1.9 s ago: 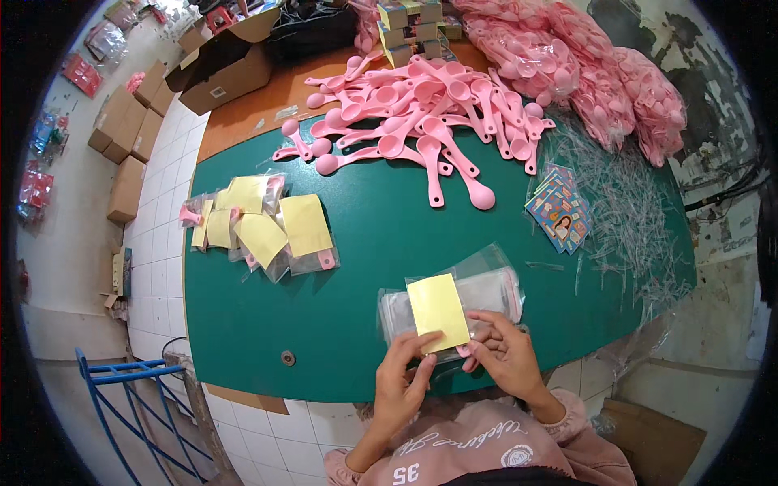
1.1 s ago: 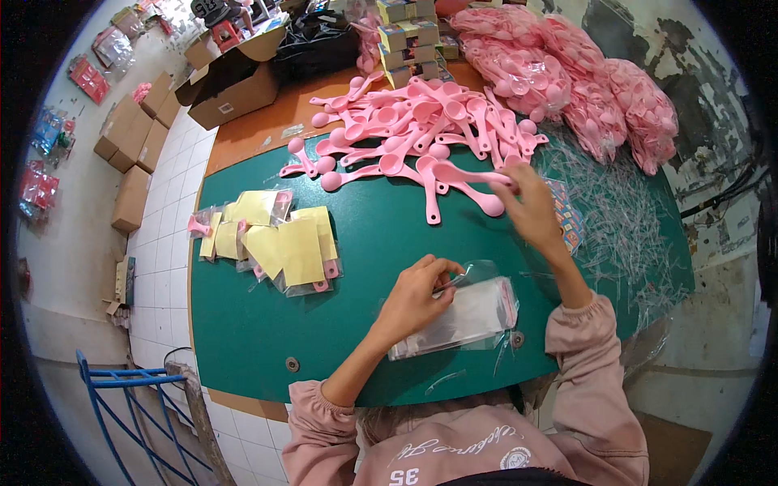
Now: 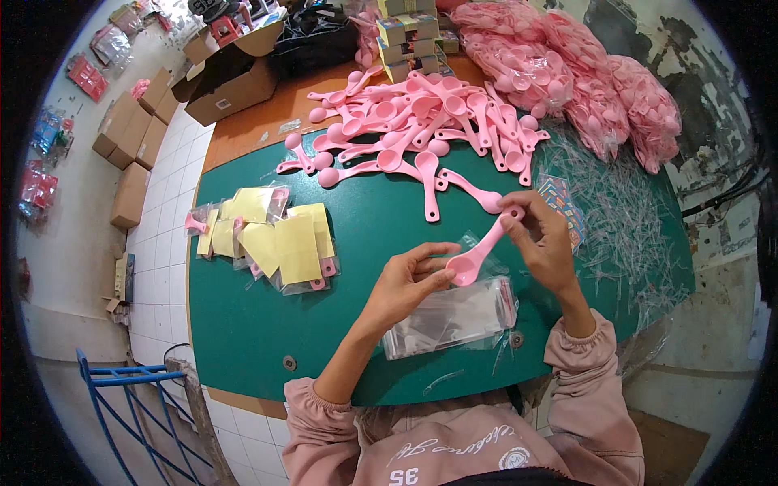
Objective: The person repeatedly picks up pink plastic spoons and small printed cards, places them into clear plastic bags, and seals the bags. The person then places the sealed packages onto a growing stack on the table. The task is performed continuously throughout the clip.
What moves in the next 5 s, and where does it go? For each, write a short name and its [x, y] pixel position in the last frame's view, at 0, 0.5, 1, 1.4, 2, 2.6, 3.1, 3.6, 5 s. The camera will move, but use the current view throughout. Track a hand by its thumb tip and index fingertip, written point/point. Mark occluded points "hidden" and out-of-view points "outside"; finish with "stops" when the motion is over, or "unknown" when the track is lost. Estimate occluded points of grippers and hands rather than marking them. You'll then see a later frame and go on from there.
pink plastic spoon: [484, 248] [446, 294] [418, 307] [417, 310] [419, 318] [426, 320] [436, 310] [447, 295] [443, 309]
clear plastic bag: [444, 292] [447, 292] [434, 282] [436, 287] [436, 300] [441, 302] [446, 295] [454, 282] [425, 299]
printed card with yellow back: [569, 225] [569, 225] [569, 227] [575, 209] [503, 269] [476, 286] [453, 284] [447, 278] [414, 280]
left hand: [455, 271]/[455, 249] [447, 266]/[465, 274] [427, 250]/[450, 255] [444, 263]/[462, 264] [454, 271]/[467, 275] [458, 284]/[462, 287] [452, 282]/[442, 236] [426, 309]/[433, 250] [425, 351]/[397, 280]
right hand: [505, 220]/[504, 206] [502, 266]/[471, 256] [570, 236]/[578, 209] [594, 208]/[597, 199] [517, 245]/[509, 237] [478, 273]/[471, 261] [467, 289]/[460, 275] [485, 270]/[486, 260] [443, 291]/[443, 257]

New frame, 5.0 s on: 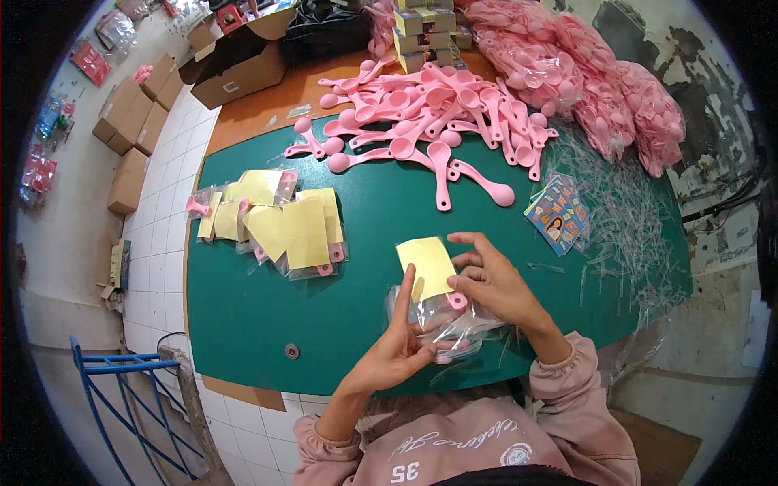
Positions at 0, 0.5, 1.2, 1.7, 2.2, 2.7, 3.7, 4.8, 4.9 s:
pink plastic spoon: [455, 298] [468, 272] [469, 275] [472, 274] [463, 286] [461, 298] [467, 311] [468, 334] [469, 333]
clear plastic bag: [434, 288] [447, 254] [447, 254] [450, 253] [445, 259] [442, 270] [448, 284] [451, 298] [451, 297]
printed card with yellow back: [427, 267] [443, 241] [443, 241] [445, 241] [442, 249] [441, 260] [446, 272] [450, 292] [451, 291]
left hand: [432, 341]/[406, 268] [428, 333]/[410, 290] [427, 341]/[414, 302] [425, 335]/[423, 307] [435, 327]/[452, 330] [433, 322]/[442, 333] [432, 336]/[429, 319] [439, 343]/[432, 337] [440, 341]/[432, 337]
right hand: [452, 281]/[453, 247] [469, 310]/[463, 293] [463, 331]/[463, 321] [465, 324]/[467, 315] [458, 342]/[458, 327] [451, 347]/[453, 335] [478, 333]/[480, 318] [482, 332]/[483, 327] [479, 330]/[482, 325]

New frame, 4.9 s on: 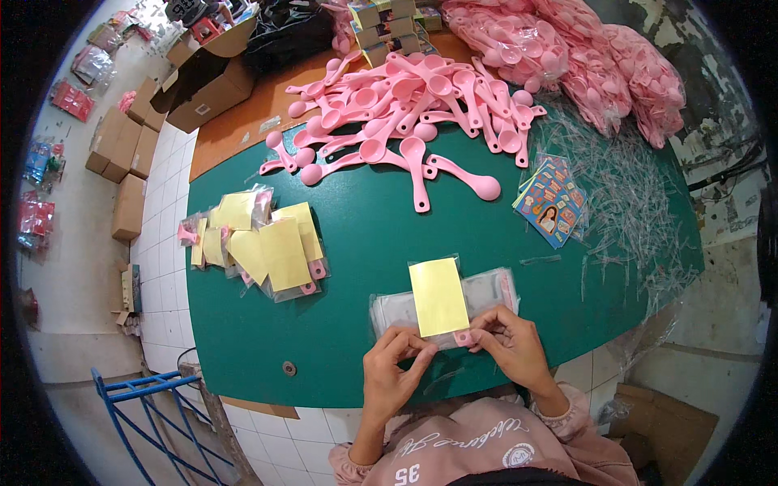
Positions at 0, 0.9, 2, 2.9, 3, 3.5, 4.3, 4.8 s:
pink plastic spoon: [463, 337] [445, 340] [282, 258] stops
clear plastic bag: [440, 303] [427, 302] [259, 231] stops
printed card with yellow back: [439, 296] [425, 295] [258, 230] stops
pink plastic spoon: [467, 175] [467, 175] [505, 220] [496, 236] [496, 224] [487, 228] [418, 301] [416, 299]
clear plastic bag: hidden hidden [442, 306] [441, 307] [446, 294] [442, 289] [435, 272] [430, 272]
printed card with yellow back: [551, 209] [551, 209] [551, 209] [551, 209] [551, 209] [551, 209] [551, 209] [572, 201]
left hand: [432, 349]/[424, 345] [412, 341]/[401, 307] [459, 279]/[462, 266] [456, 279]/[447, 239] [453, 278]/[444, 232] [451, 265]/[448, 245] [425, 252]/[452, 257] [422, 247]/[450, 251]
right hand: [472, 334]/[475, 329] [521, 331]/[507, 316] [508, 187]/[500, 180] [498, 210]/[499, 199] [502, 202]/[505, 190] [507, 204]/[513, 190] [508, 273]/[465, 249] [577, 194]/[581, 178]

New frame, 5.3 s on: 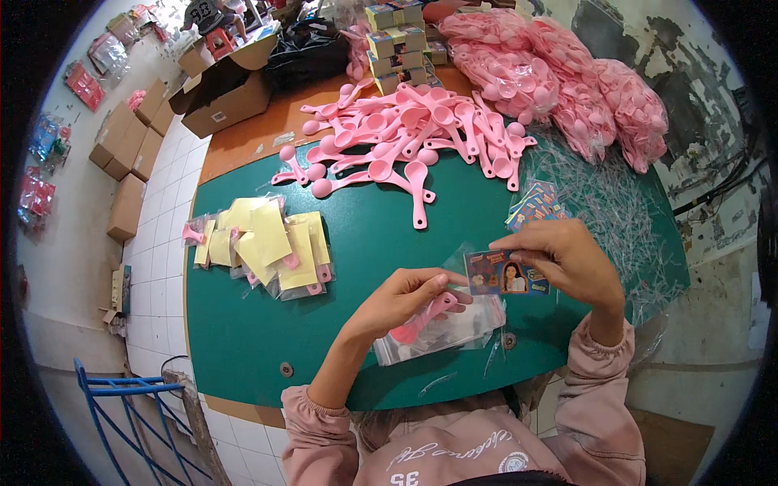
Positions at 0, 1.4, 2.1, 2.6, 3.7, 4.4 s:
pink plastic spoon: [423, 317] [423, 323] [444, 291] hidden hidden [467, 289]
clear plastic bag: [438, 298] [438, 306] [452, 278] [445, 244] [441, 265] [446, 270]
printed card with yellow back: [506, 272] [464, 294] [445, 271] [446, 226] [440, 254] [441, 258]
left hand: [443, 275]/[466, 281] [451, 286]/[458, 268] [416, 298]/[421, 248] [428, 298]/[404, 260] [423, 321]/[419, 289] [437, 304]/[448, 281]
right hand: [520, 258]/[500, 244] [479, 278]/[469, 263] [481, 265]/[483, 259] [456, 291]/[449, 259] [439, 339]/[439, 325] [538, 297]/[538, 288]

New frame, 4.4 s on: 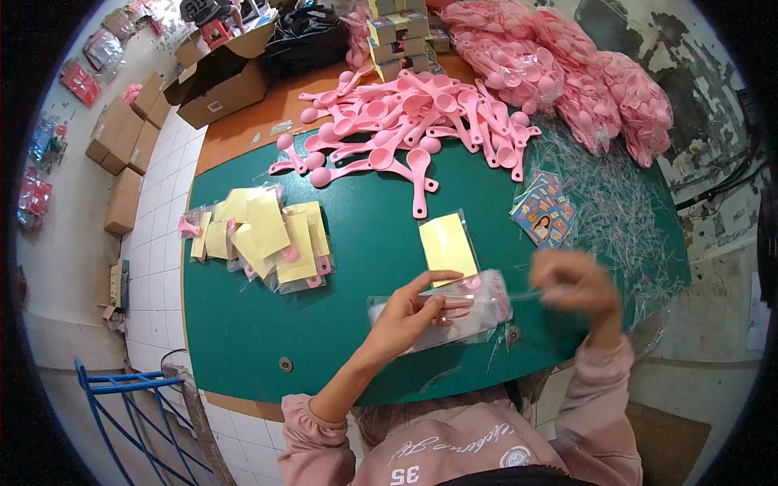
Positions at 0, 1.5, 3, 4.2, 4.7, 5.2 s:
clear plastic bag: [451, 261] [441, 247] hidden hidden hidden hidden
pink plastic spoon: [418, 182] [418, 182] [436, 194] [519, 241] [521, 223] [503, 251]
clear plastic bag: hidden hidden hidden [448, 313] [451, 282] [425, 293]
pile of sealed spoon packages: [255, 237] [255, 237] [191, 210] hidden hidden hidden
left hand: [441, 297]/[453, 273] [433, 285]/[425, 271] [180, 215]/[182, 210] [473, 287]/[472, 261] [457, 267]/[447, 251] [436, 252]/[431, 249]
right hand: [546, 292]/[546, 282] [469, 267]/[469, 249] [434, 208]/[429, 199] [520, 215]/[520, 196] [535, 207]/[526, 208] [514, 223]/[513, 223]

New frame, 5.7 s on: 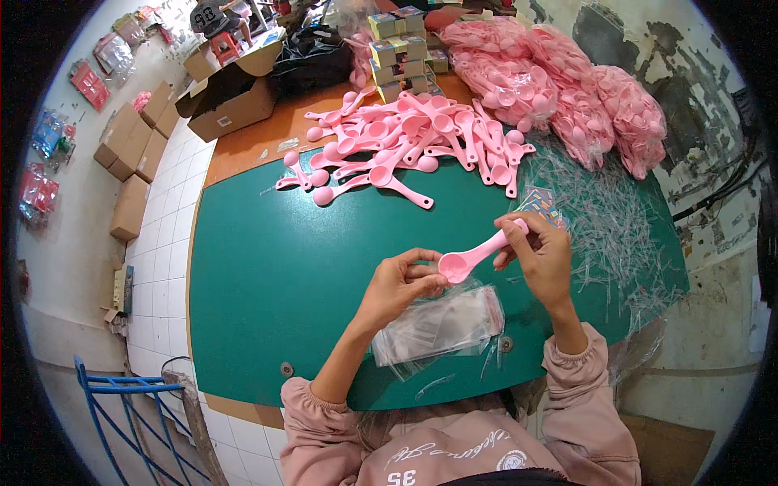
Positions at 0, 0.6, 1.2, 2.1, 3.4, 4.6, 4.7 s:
pink plastic spoon: [481, 252] [470, 268] [415, 315] [423, 321] [460, 276] [462, 289] [463, 290]
clear plastic bag: [428, 310] [435, 309] [430, 295] [437, 306] [466, 266] [449, 268] [449, 270]
printed card with yellow back: [547, 216] [547, 216] [547, 216] [502, 262] [457, 258] [446, 256] [444, 257]
left hand: [441, 276]/[439, 259] [449, 275]/[456, 262] [433, 261]/[455, 265] [456, 280]/[469, 288] [406, 269]/[403, 232] [442, 312]/[438, 280] [442, 313]/[439, 282]
right hand: [510, 222]/[499, 222] [479, 237]/[477, 226] [496, 278]/[488, 255] [531, 239]/[525, 227] [481, 258]/[483, 251] [452, 335]/[455, 323] [459, 345]/[462, 333]

